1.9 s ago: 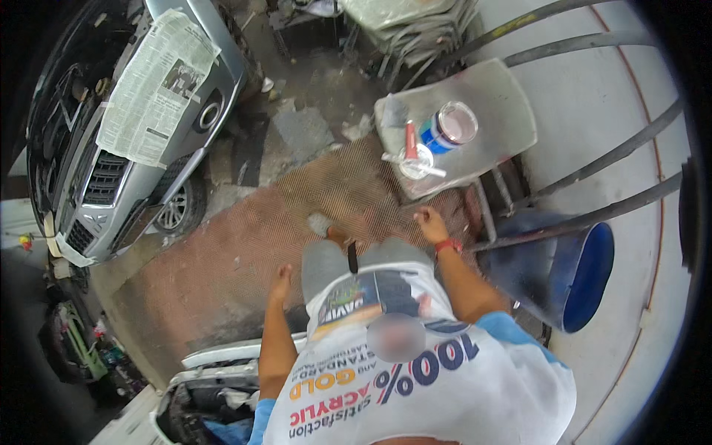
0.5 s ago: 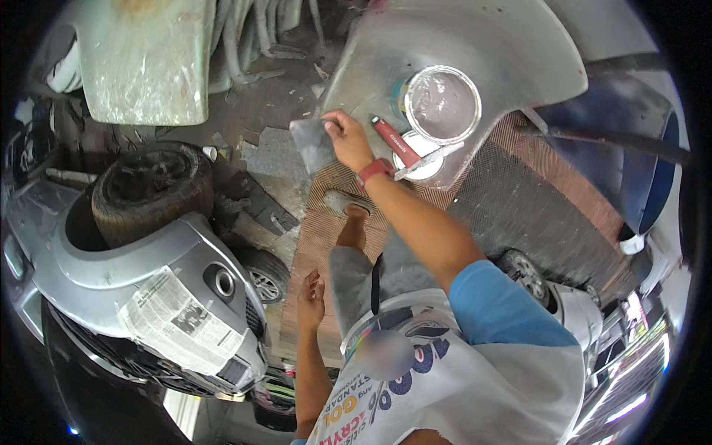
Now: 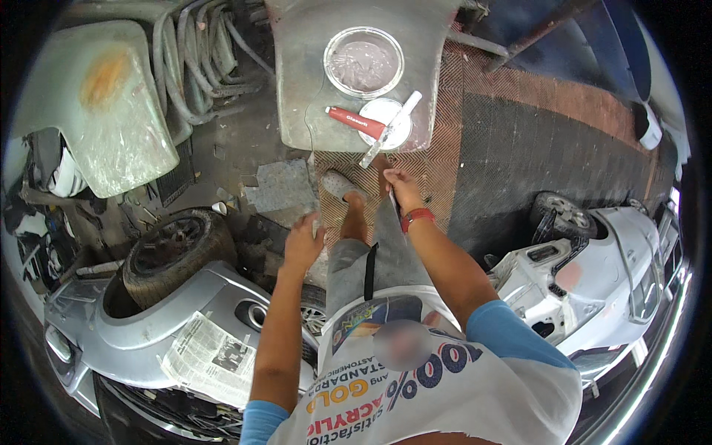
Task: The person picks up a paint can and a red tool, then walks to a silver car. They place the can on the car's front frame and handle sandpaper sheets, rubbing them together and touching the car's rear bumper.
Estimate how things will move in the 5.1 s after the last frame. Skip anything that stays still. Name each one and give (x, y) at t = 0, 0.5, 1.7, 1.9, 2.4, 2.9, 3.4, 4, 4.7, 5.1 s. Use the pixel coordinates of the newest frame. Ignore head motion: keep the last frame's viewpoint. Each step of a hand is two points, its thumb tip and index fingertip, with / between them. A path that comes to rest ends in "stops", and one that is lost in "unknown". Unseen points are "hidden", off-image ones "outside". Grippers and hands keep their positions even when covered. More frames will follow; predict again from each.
blue can of body filler: (364, 63) (364, 63) (364, 63) (364, 63) (364, 63) (364, 63) (376, 72) (352, 72) (354, 70) (387, 128)
round metal can lid: (385, 123) (385, 123) (399, 138) (409, 126) (362, 60) (370, 60) (363, 57) (334, 48) (341, 51) (393, 113)
red hardener tube: (356, 121) (356, 121) (365, 147) (363, 150) (313, 84) (329, 96) (455, 185) (413, 299) (380, 313) (351, 308)
long metal mixing spatula: (390, 129) (390, 129) (411, 137) (423, 114) (370, 45) (378, 50) (363, 38) (334, 30) (345, 29) (412, 108)
flat gray scraper sheets: (394, 202) (388, 184) (377, 190) (390, 191) (374, 125) (396, 172) (438, 245) (384, 322) (347, 329) (331, 318)
left hand: (324, 227)/(317, 212) (351, 142)/(352, 114) (362, 151)/(369, 116) (359, 156)/(364, 108) (321, 101)/(317, 80) (353, 111)/(344, 89) (390, 78)/(318, 35) (369, 61)/(297, 23) (356, 71)/(330, 10) (367, 130)/(430, 84)
right hand: (384, 171)/(383, 175) (386, 153)/(392, 153) (390, 162)/(412, 165) (405, 156)/(430, 153) (374, 87)/(401, 81) (368, 123)/(387, 101) (440, 196)/(440, 192) (399, 302)/(399, 304) (367, 314)/(364, 315) (345, 310)/(338, 309)

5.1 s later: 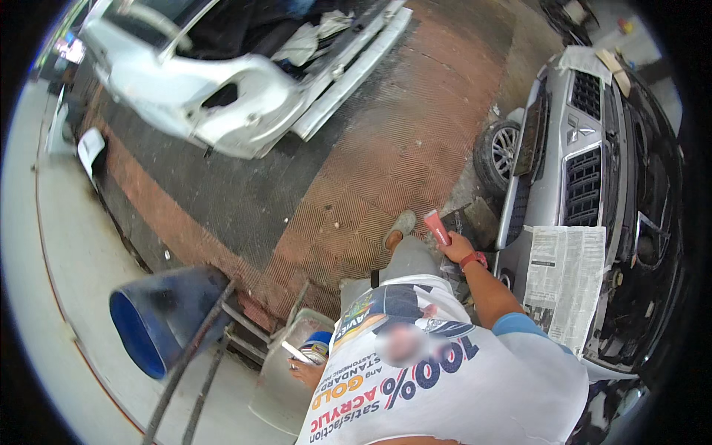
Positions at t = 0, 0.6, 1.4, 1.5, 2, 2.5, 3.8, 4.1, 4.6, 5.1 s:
blue can of body filler: (316, 348) (353, 197) outside outside outside outside outside outside outside outside
round metal can lid: (308, 360) (341, 202) outside outside outside outside outside outside outside outside
red hardener tube: (437, 228) (490, 170) (503, 29) (503, 18) outside outside outside outside outside outside
long metal mixing spatula: (298, 354) (333, 192) outside outside outside outside outside outside outside outside
flat gray scraper sheets: (448, 264) (488, 200) (506, 44) (508, 31) outside outside outside outside outside outside
left hand: (325, 358)/(284, 362) (361, 218)/(317, 186) (475, 0)/outside outside outside outside outside outside outside outside
right hand: (437, 247)/(446, 240) (484, 176)/(485, 182) (499, 23)/(492, 29) (500, 13)/(492, 18) outside outside outside outside outside outside

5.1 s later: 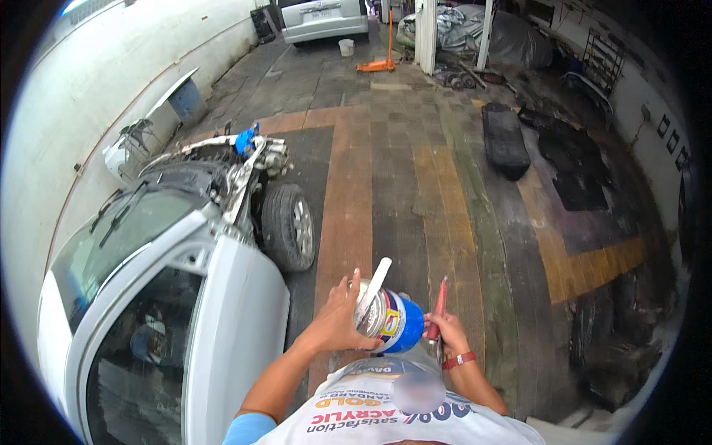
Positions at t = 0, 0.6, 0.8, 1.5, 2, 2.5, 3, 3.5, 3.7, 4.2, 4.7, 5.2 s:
blue can of body filler: (393, 320) (360, 154) (350, 131) (324, 71) (303, 60) (280, 53) (280, 53) (280, 62) (279, 63) (279, 60) (281, 62) (298, 68)
round metal can lid: (368, 310) (338, 139) (332, 117) (312, 63) (293, 53) (271, 49) (272, 50) (274, 57) (273, 58) (272, 56) (273, 55) (288, 61)
red hardener tube: (438, 308) (395, 153) (382, 133) (345, 74) (321, 60) (295, 55) (292, 53) (294, 62) (293, 63) (291, 61) (296, 62) (315, 68)
long metal mixing spatula: (373, 289) (338, 130) (333, 110) (312, 61) (293, 52) (272, 48) (271, 50) (274, 56) (273, 57) (272, 55) (275, 52) (289, 57)
flat gray scraper sheets: (439, 350) (405, 175) (389, 151) (350, 79) (326, 63) (298, 57) (296, 53) (296, 64) (295, 66) (294, 64) (297, 66) (322, 69)
left hand: (378, 347)/(349, 274) (352, 151)/(323, 128) (341, 128)/(322, 107) (319, 67)/(305, 60) (299, 54)/(286, 53) (276, 51)/(267, 46) (278, 50)/(265, 50) (277, 58)/(269, 56) (277, 60)/(268, 57) (277, 59)/(266, 54) (276, 57)/(271, 51) (296, 60)/(283, 57)
right hand: (428, 315)/(425, 318) (388, 156)/(388, 162) (376, 136)/(376, 141) (341, 75)/(342, 78) (318, 61)/(318, 65) (292, 55)/(293, 58) (290, 54)/(291, 56) (291, 62)/(291, 66) (291, 64)/(291, 67) (288, 62)/(289, 64) (292, 63)/(292, 66) (311, 67)/(312, 73)

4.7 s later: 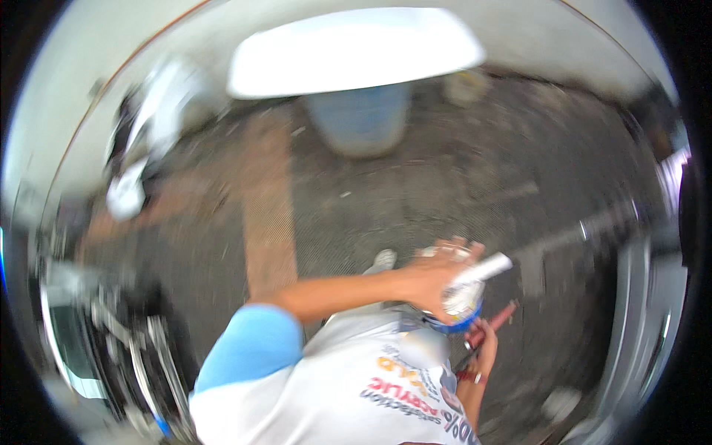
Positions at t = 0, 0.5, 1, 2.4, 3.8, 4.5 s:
blue can of body filler: (456, 305) outside outside outside (113, 425) (109, 404)
round metal can lid: (454, 286) outside outside hidden (107, 431) (103, 408)
red hardener tube: (493, 324) outside outside outside (113, 405) (113, 391)
long metal mixing spatula: (475, 275) outside outside outside (105, 428) (103, 407)
flat gray scraper sheets: (467, 359) outside outside outside (118, 413) (115, 395)
left hand: (444, 318)/(476, 241) outside outside unknown
right hand: (483, 317)/(477, 317) outside outside outside (114, 410)/(118, 411) (113, 396)/(117, 396)

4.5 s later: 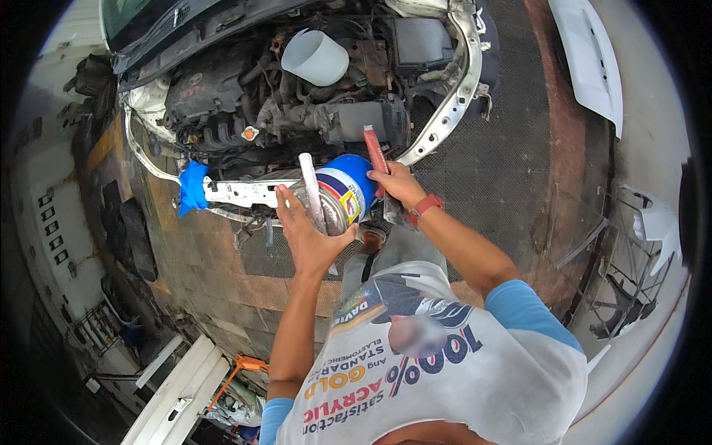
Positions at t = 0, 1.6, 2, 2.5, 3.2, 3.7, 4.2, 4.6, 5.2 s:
blue can of body filler: (340, 194) (363, 167) (370, 161) (381, 171) (381, 168) (375, 178) (305, 202) (256, 216) (249, 207)
round metal can lid: (317, 211) (360, 163) (364, 161) (375, 172) (377, 169) (375, 175) (300, 205) (253, 211) (242, 207)
red hardener tube: (376, 157) (426, 147) (416, 148) (427, 172) (429, 160) (431, 159) (366, 168) (302, 174) (292, 174)
long metal mixing spatula: (313, 194) (361, 155) (371, 136) (395, 153) (397, 151) (401, 156) (314, 182) (254, 192) (242, 187)
flat gray scraper sheets: (393, 210) (441, 208) (436, 199) (442, 219) (448, 201) (452, 206) (400, 215) (339, 220) (324, 224)
left hand: (351, 228)/(283, 187) (389, 184)/(322, 123) (400, 188)/(343, 121) (396, 208)/(379, 131) (409, 206)/(381, 124) (412, 208)/(386, 128) (346, 230)/(292, 161) (294, 229)/(233, 177) (275, 224)/(224, 178)
right hand: (368, 174)/(371, 176) (414, 160)/(418, 153) (407, 159)/(405, 156) (417, 181)/(413, 165) (423, 161)/(416, 158) (424, 161)/(417, 162) (357, 177)/(354, 168) (298, 181)/(301, 181) (285, 184)/(290, 176)

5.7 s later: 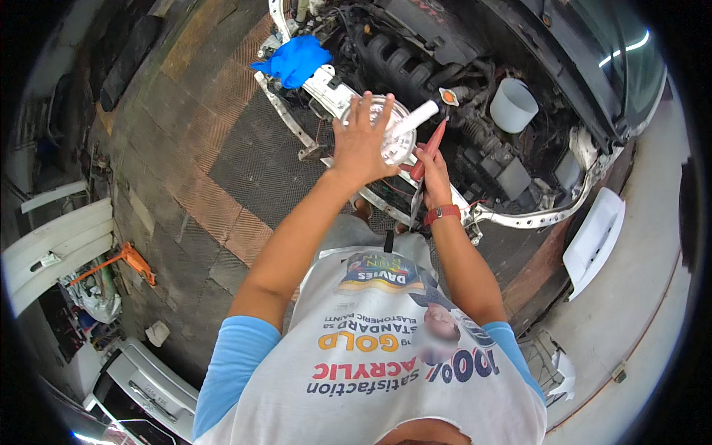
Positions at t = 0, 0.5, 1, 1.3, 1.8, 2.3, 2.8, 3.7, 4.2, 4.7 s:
round metal can lid: (379, 130) (381, 129) (376, 130) (373, 129) (383, 128) (392, 145) (350, 210) (344, 193) (321, 230) (361, 207)
red hardener tube: (429, 149) (489, 211) (500, 221) (500, 218) (491, 227) (424, 201) (387, 233) (441, 192) (475, 161) (465, 132)
long metal mixing spatula: (405, 126) (396, 123) (386, 119) (384, 117) (382, 127) (412, 144) (344, 206) (373, 206) (417, 175) (415, 150)
flat gray scraper sheets: (417, 201) (470, 253) (479, 262) (480, 260) (459, 264) (382, 256) (391, 294) (434, 269) (467, 242) (465, 208)
left hand: (394, 170)/(390, 96) (382, 168)/(388, 87) (375, 165)/(380, 88) (372, 163)/(375, 90) (400, 165)/(371, 78) (437, 184)/(384, 101) (376, 218)/(313, 180) (312, 211)/(305, 188) (302, 245)/(296, 233) (341, 212)/(340, 199)
right hand: (419, 150)/(417, 146) (482, 209)/(479, 200) (493, 222)/(490, 211) (493, 220)/(490, 209) (480, 226)/(477, 222) (385, 204)/(406, 199) (378, 253)/(391, 236) (404, 229)/(416, 204) (441, 190)/(455, 171) (441, 149)/(450, 148)

